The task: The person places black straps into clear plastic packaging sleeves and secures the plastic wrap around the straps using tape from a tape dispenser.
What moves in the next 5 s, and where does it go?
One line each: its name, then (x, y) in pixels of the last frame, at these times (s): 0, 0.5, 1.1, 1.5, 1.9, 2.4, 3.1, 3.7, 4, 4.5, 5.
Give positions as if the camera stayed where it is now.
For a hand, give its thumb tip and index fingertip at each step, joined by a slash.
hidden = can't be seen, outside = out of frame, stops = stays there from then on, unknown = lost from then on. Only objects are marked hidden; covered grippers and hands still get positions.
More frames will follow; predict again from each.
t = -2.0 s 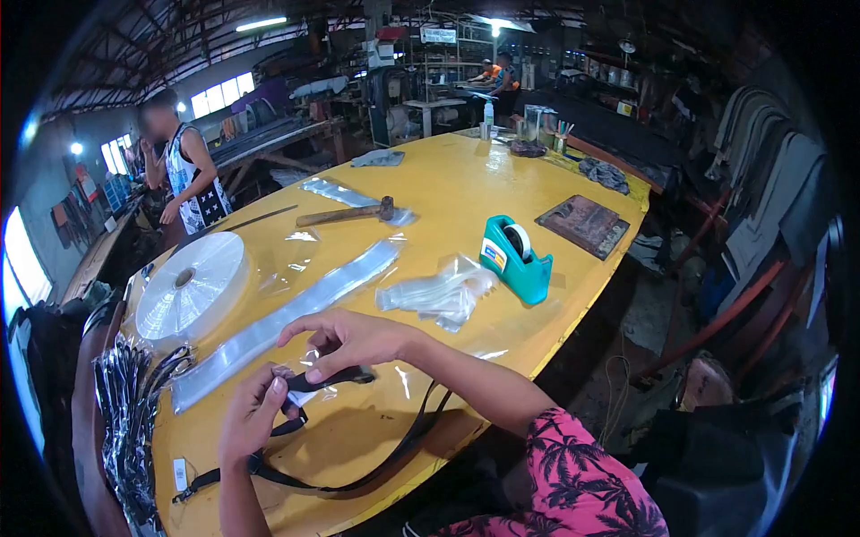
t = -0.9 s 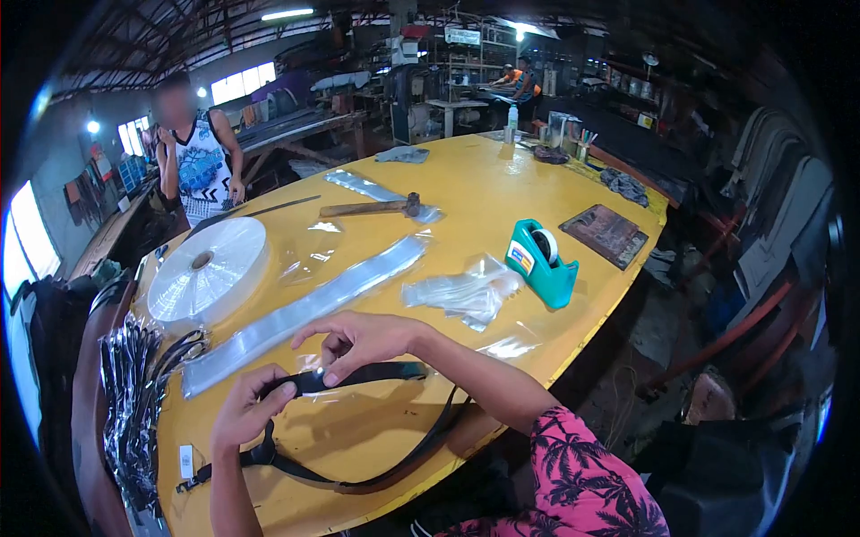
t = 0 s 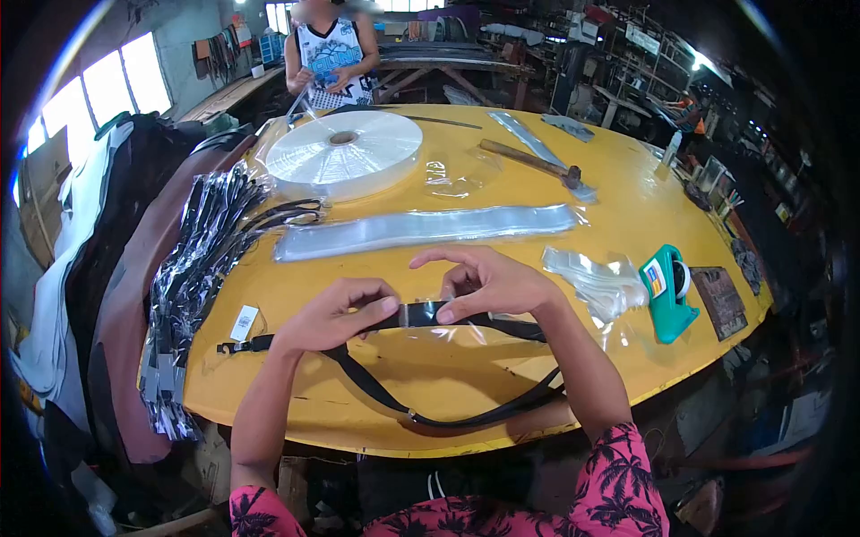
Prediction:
black Y-shaped strap with tag: (403, 352) (399, 357) (390, 356) (387, 358) (383, 365) (383, 366) (400, 357) (404, 363) (403, 356) (405, 349) (394, 348)
clear plastic sleeve: (490, 325) (476, 327) (477, 327) (483, 337) (473, 345) (464, 345) (443, 326) (435, 326) stops
left hand: (394, 310)/(391, 318) (391, 322)/(391, 328) (351, 332)/(351, 334) (329, 327)/(333, 314) (325, 325)/(326, 300) (325, 319)/(332, 307) (293, 320)/(283, 325) (279, 315)/(269, 327) (288, 305)/(282, 315) (302, 331)/(291, 329) (247, 317)/(235, 330)
right hand: (439, 322)/(416, 272) (409, 333)/(377, 280) (398, 329)/(374, 284) (389, 340)/(359, 291) (366, 362)/(332, 301) (355, 353)/(323, 279) (508, 326)/(496, 294) (522, 405)/(502, 384) (554, 374)/(536, 348) (556, 368)/(537, 344) (560, 365)/(541, 344)

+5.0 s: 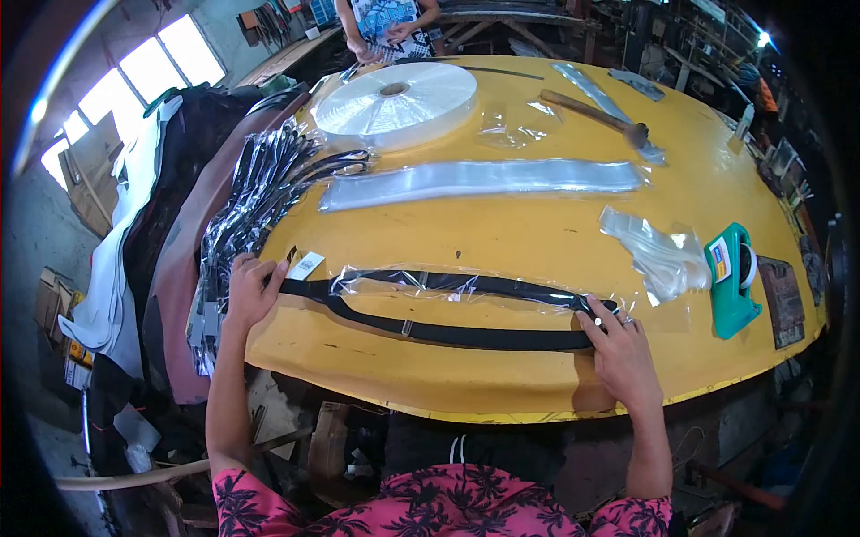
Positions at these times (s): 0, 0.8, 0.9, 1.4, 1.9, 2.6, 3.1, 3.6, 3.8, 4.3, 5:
black Y-shaped strap with tag: (423, 302) (422, 289) (422, 292) (412, 294) (411, 289) (402, 306) (408, 315) (441, 296) (431, 315) (424, 295) (424, 295)
clear plastic sleeve: (470, 286) (470, 286) (470, 286) (470, 286) (476, 272) (504, 275) (495, 274) (506, 278) (524, 282) (490, 277) (490, 277)
left hand: (283, 266)/(273, 279) (329, 280)/(326, 256) (342, 294)/(344, 265) (331, 300)/(330, 281) (346, 293)/(341, 283) (344, 298)/(342, 291) (336, 289)/(336, 288) (341, 307)/(344, 290) (339, 306)/(342, 289) (336, 305)/(336, 289) (333, 304)/(327, 284)
right hand: (603, 343)/(586, 315) (606, 348)/(584, 314) (610, 350)/(584, 314) (613, 343)/(594, 294) (371, 275)/(353, 249) (392, 274)/(373, 264) (383, 295)/(360, 281) (374, 297)/(360, 271) (420, 300)/(408, 266) (660, 270)/(663, 255) (549, 187)/(550, 180)

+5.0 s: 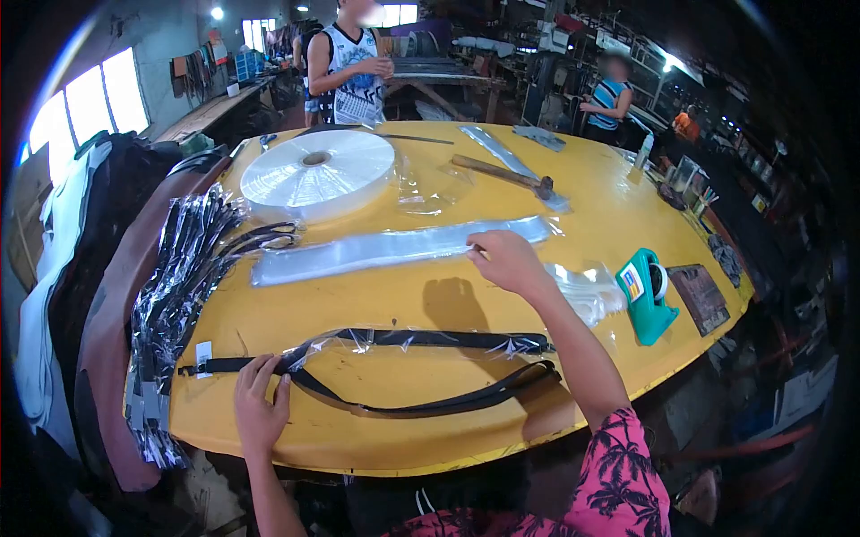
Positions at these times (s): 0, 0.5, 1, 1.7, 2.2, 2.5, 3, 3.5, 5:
clear plastic sleeve: (430, 192) (415, 187) (442, 186) (545, 424) (541, 419) (504, 440) (498, 448) (491, 450) (465, 452)
left hand: (284, 380)/(275, 361) (277, 378)/(265, 357) (276, 382)/(268, 362) (475, 479)/(478, 472) (441, 430)/(446, 430) (447, 424)/(441, 428) (458, 433)/(441, 441) (484, 452)/(461, 460) (443, 447)/(430, 455)
right hand: (475, 251)/(474, 245) (410, 205)/(416, 190) (485, 175)/(444, 152) (659, 418)/(643, 418) (622, 428)/(614, 405) (582, 452)/(573, 432) (568, 456)/(559, 443) (502, 466)/(499, 430) (461, 462)/(459, 438)

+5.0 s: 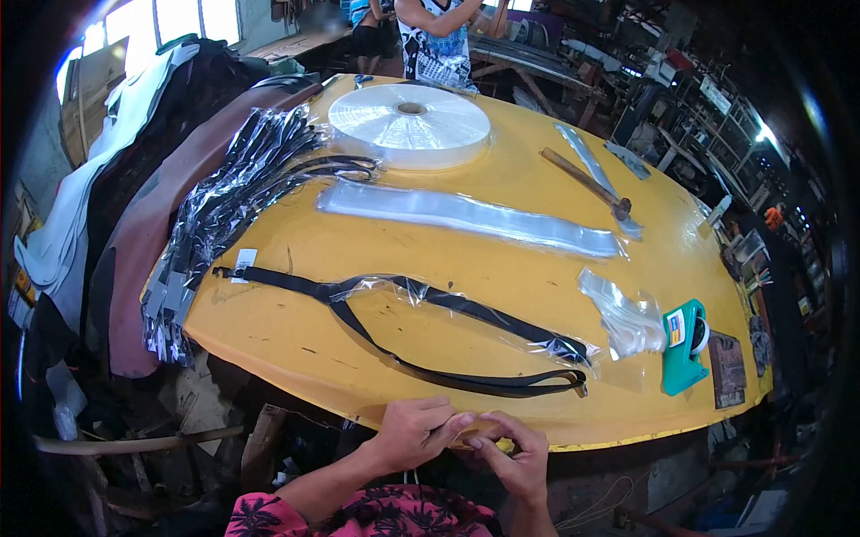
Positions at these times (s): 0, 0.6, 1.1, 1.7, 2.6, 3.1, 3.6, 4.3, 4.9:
clear plastic sleeve: (468, 436) (473, 441) (449, 430) (367, 431) (440, 458) (465, 491) (471, 451) (469, 433) (465, 428)
left hand: (463, 422)/(447, 426) (467, 427)/(457, 429) (438, 404)/(426, 419) (172, 365)/(192, 393) (220, 422)/(212, 418) (458, 468)/(461, 421) (466, 426)/(474, 418) (473, 413)/(460, 414) (465, 422)/(457, 428)
right hand: (474, 443)/(480, 418) (479, 442)/(487, 410) (473, 447)/(481, 408) (550, 455)/(548, 433) (601, 423)/(620, 398) (491, 463)/(517, 399) (497, 429)/(513, 397) (483, 427)/(496, 393) (479, 421)/(488, 401)

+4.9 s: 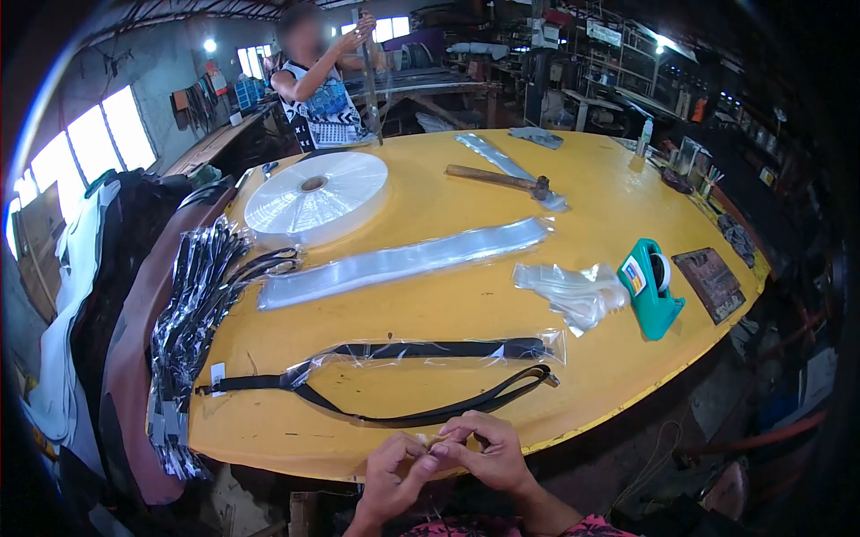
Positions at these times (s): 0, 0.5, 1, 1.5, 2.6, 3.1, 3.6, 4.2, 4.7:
clear plastic sleeve: (430, 459) (437, 468) (438, 473) (440, 473) (429, 473) (430, 473) (405, 464) (422, 472) (509, 413)
left hand: (429, 454)/(425, 461) (439, 465)/(434, 458) (427, 453)/(427, 451) (434, 454)/(433, 457) (429, 457)/(431, 448) (431, 446)/(420, 447) (431, 461)/(418, 452) (415, 452)/(403, 430) (454, 215)/(437, 196)
right hand: (439, 449)/(440, 430) (448, 457)/(433, 432) (452, 449)/(442, 416) (442, 456)/(439, 425) (439, 459)/(436, 422) (443, 452)/(440, 408) (442, 450)/(434, 411) (445, 445)/(440, 412) (528, 370)/(533, 363)

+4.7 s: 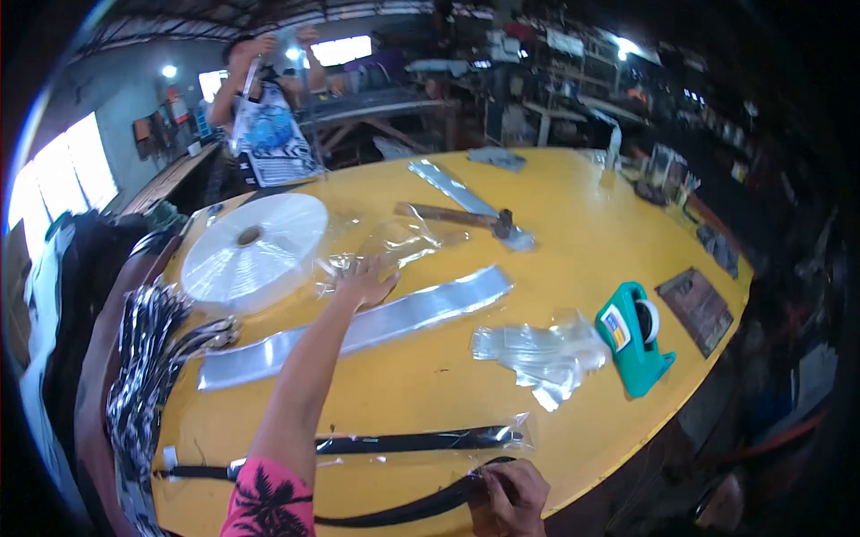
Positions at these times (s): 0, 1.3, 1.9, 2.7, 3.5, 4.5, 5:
clear plastic sleeve: (477, 490) (574, 430) (516, 404) hidden (286, 333) stops
small dark weight: hidden hidden hidden hidden (697, 255) (405, 307) (408, 306)
right hand: (490, 468)/(495, 463) (606, 352)/(610, 336) (511, 323)/(506, 307) (686, 257)/(695, 252) (684, 259)/(687, 252) (407, 315)/(401, 302) (406, 314)/(404, 306)

